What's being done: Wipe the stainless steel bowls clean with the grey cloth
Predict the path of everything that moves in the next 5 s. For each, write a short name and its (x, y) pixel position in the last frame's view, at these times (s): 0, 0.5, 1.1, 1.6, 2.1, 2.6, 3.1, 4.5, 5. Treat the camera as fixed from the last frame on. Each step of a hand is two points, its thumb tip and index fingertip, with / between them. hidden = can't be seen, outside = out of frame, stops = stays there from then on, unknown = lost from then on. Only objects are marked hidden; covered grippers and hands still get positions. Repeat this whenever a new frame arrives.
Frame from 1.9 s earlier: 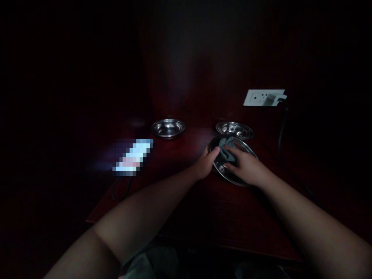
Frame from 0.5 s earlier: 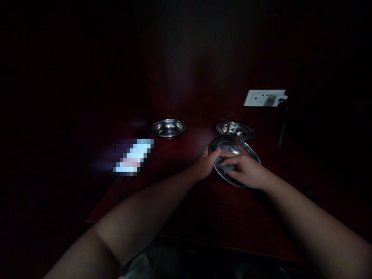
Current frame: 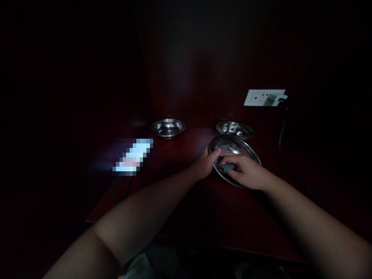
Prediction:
right hand: (228, 170)/(220, 172) (227, 171)/(215, 166) (227, 170)/(215, 165) (227, 170)/(215, 166) (224, 167)/(216, 167) (224, 165)/(213, 157) (224, 165)/(216, 152) (229, 161)/(230, 162) (222, 170)/(222, 172)

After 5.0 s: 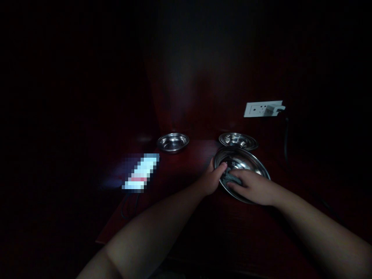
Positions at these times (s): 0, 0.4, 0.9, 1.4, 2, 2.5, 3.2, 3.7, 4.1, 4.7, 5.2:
grey cloth: (232, 177) (231, 178) (230, 172) (229, 166) (232, 165) (235, 174) (233, 182) (232, 181) (232, 180) (230, 174) (228, 171)
right hand: (229, 184)/(229, 186) (227, 184)/(223, 182) (228, 181)/(219, 168) (229, 179)/(225, 163) (237, 176)/(233, 169) (234, 181)/(232, 177) (229, 188)/(227, 188) (228, 184)/(225, 187) (227, 183)/(225, 186) (232, 180)/(221, 178) (230, 181)/(220, 170)

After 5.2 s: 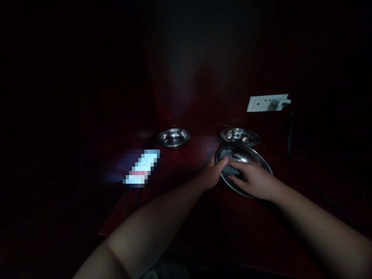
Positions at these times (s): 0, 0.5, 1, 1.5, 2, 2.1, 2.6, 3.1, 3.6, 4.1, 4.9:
grey cloth: (230, 166) (234, 159) (240, 159) (237, 172) (234, 177) (233, 175) (234, 162) (239, 158) (236, 172) (236, 174) (236, 175)
right hand: (231, 176)/(221, 166) (235, 170)/(229, 157) (245, 167)/(240, 164) (239, 178)/(240, 181) (235, 182)/(227, 184) (235, 180)/(224, 179) (238, 168)/(226, 157) (246, 165)/(233, 157) (236, 175)/(226, 175) (230, 176)/(228, 179) (228, 179)/(228, 181)

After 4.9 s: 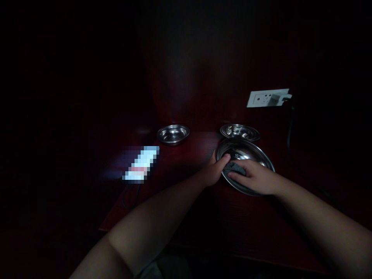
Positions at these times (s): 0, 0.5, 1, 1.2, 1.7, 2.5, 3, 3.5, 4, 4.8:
grey cloth: (236, 170) (236, 171) (235, 171) (235, 171) (236, 171) (247, 162) (246, 146) (231, 157) (236, 169) (236, 172)
right hand: (228, 174)/(227, 176) (228, 175)/(227, 177) (228, 175)/(226, 177) (228, 176)/(227, 177) (228, 176)/(226, 177) (244, 167)/(244, 166) (244, 153)/(240, 151) (230, 167)/(231, 173) (229, 177)/(237, 181) (227, 175)/(233, 181)

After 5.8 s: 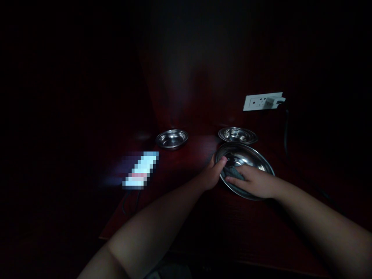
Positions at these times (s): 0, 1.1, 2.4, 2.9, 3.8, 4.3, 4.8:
large stainless steel bowl: hidden (245, 172) (242, 169) (226, 152) (240, 164) (253, 176) (243, 166)
grey cloth: (235, 175) (235, 175) (233, 176) (263, 144) (234, 173) (238, 158) (245, 147)
right hand: (226, 180)/(232, 185) (226, 180)/(232, 185) (228, 173)/(224, 174) (269, 137)/(266, 142) (229, 176)/(220, 168) (241, 164)/(234, 159) (248, 154)/(239, 149)

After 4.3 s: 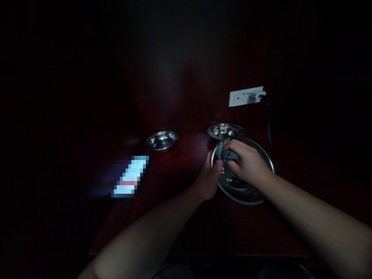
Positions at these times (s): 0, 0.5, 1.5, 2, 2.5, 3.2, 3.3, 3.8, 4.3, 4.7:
large stainless steel bowl: (242, 170) (233, 161) (227, 156) (229, 157) (226, 156) stops
grey cloth: (227, 154) (233, 142) (227, 173) (225, 161) (225, 157) stops
left hand: (221, 160)/(223, 148) (216, 158)/(213, 145) (211, 154)/(207, 142) (212, 153)/(210, 143) (210, 152)/(208, 143) stops
right hand: (231, 159)/(223, 155) (237, 149)/(228, 145) (219, 169)/(211, 168) (224, 156)/(215, 146) unknown

